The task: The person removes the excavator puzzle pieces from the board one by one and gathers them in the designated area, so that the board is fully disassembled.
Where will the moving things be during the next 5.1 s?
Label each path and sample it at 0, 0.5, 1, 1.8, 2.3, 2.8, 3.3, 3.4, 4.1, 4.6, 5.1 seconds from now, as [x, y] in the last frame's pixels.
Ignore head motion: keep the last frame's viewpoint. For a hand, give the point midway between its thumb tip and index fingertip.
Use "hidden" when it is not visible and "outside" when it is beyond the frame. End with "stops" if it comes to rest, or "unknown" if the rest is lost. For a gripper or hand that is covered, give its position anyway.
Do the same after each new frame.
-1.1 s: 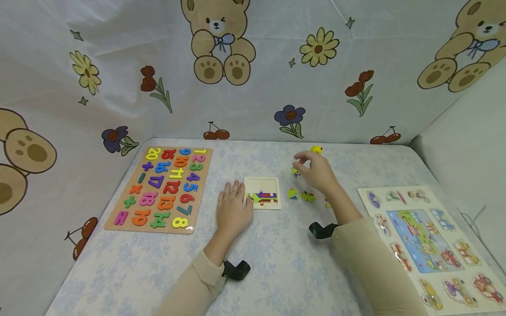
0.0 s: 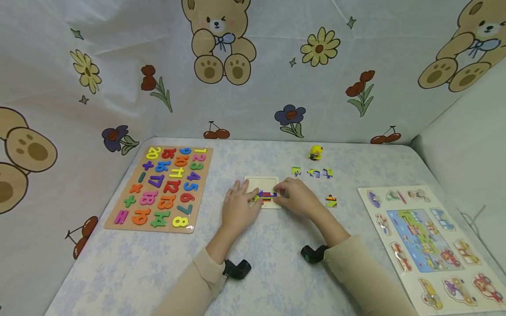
red and purple striped puzzle piece: [271, 197] [271, 196] [270, 195] [303, 182] [328, 185] stops
left hand: [264, 194] [265, 194] [265, 194] [264, 194] [264, 193] [264, 194] [264, 194] [262, 192] [253, 194] stops
right hand: [277, 197] [277, 197] [276, 196] [311, 180] [335, 184] [336, 186] [325, 180] [320, 179] [271, 191] [263, 196] [264, 194]

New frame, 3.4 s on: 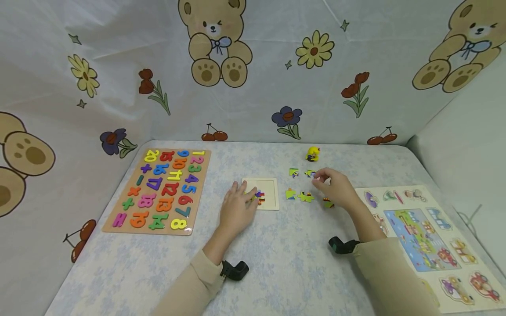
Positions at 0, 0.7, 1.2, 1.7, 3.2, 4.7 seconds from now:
purple, red and yellow puzzle piece: [260, 197] [260, 197] [260, 195] [260, 193] [312, 181] [311, 186]
right hand: [317, 180] [268, 193] [261, 197] [261, 195] [314, 181] [255, 196]

